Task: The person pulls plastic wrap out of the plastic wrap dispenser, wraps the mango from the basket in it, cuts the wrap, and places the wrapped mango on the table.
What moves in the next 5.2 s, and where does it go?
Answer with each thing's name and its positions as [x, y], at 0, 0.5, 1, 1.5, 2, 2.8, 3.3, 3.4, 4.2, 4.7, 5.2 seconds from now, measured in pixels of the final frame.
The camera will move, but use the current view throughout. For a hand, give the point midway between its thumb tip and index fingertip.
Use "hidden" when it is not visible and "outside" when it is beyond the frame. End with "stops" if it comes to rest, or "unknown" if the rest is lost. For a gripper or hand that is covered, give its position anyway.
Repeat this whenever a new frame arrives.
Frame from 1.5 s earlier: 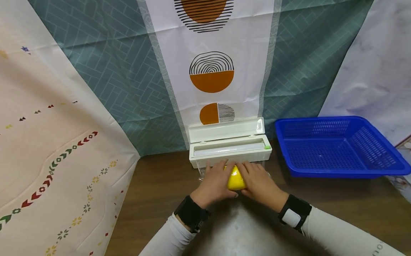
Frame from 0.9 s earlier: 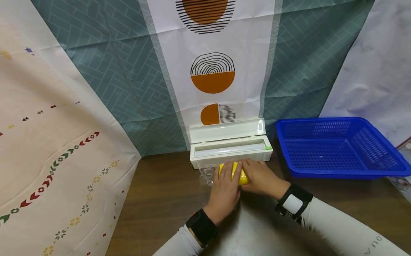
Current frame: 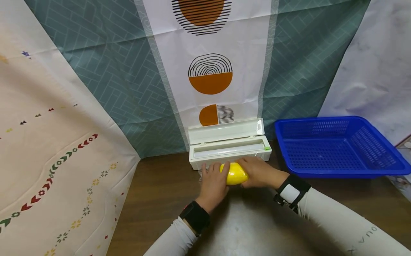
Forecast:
yellow mango: [234, 174] [232, 172] [232, 170] [232, 166] [232, 162] [230, 148] [230, 143] [230, 142] [230, 138] [230, 136] [233, 147]
clear plastic wrap sheet: [232, 169] [232, 167] [232, 165] [232, 163] [232, 160] [230, 148] [230, 143] [230, 142] [230, 138] [230, 136] [233, 146]
left hand: [227, 175] [227, 174] [226, 172] [225, 167] [224, 162] [222, 148] [221, 143] [221, 142] [222, 139] [222, 136] [224, 148]
right hand: [236, 173] [234, 172] [235, 170] [236, 168] [236, 162] [233, 147] [233, 142] [234, 141] [234, 138] [234, 135] [238, 147]

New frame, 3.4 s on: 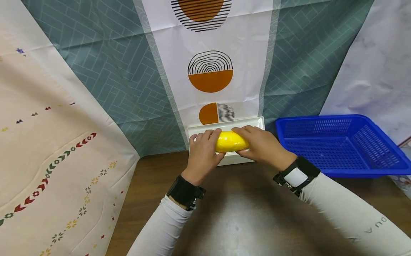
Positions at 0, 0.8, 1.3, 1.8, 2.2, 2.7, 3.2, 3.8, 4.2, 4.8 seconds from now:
yellow mango: [230, 142] [230, 137] [230, 135] [233, 147] [235, 164] [238, 180] [239, 189] [234, 187] stops
clear plastic wrap sheet: [230, 142] [230, 137] [230, 135] [233, 146] [234, 159] [236, 172] [236, 180] [235, 180] stops
left hand: [221, 141] [222, 138] [222, 136] [224, 148] [224, 164] [229, 183] [230, 193] [230, 192] [229, 190] [230, 184]
right hand: [234, 141] [234, 137] [234, 135] [238, 147] [238, 163] [241, 180] [242, 186] [235, 193] [234, 189] [234, 185]

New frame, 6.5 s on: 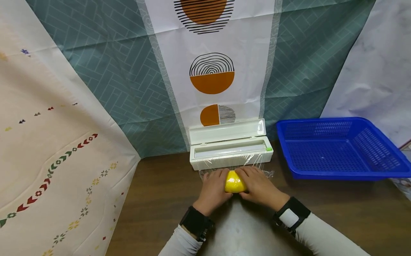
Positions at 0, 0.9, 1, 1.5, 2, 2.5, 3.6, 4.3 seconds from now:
yellow mango: [234, 182] [235, 179] [235, 179] [235, 178] [237, 176] [240, 175] stops
left hand: [229, 183] [229, 181] [229, 180] [229, 180] [229, 178] [235, 175] [264, 150] [268, 151]
right hand: [236, 183] [235, 181] [235, 181] [235, 181] [250, 159] [262, 150] [266, 149] [266, 149]

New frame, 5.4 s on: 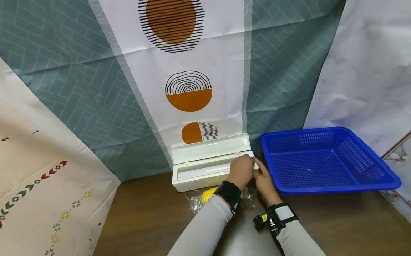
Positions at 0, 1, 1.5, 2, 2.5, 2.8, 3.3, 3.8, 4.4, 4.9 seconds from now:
left hand: [252, 167] [251, 167] [247, 166] [246, 166] [244, 165] [244, 165] [242, 166] [241, 166] [240, 167] [238, 167]

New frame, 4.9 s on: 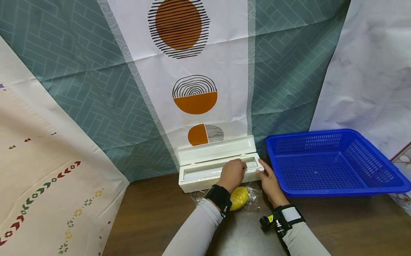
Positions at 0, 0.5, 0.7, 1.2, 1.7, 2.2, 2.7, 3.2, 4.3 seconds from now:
left hand: [243, 168] [242, 169] [241, 169] [239, 170] [236, 169] [235, 169] [234, 170] [233, 170] [228, 171]

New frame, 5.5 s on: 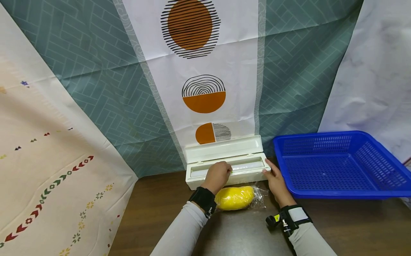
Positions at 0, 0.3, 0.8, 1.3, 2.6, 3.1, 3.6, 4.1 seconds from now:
left hand: [229, 171] [229, 171] [228, 171] [226, 171] [220, 172] [218, 173] [216, 173] [212, 174]

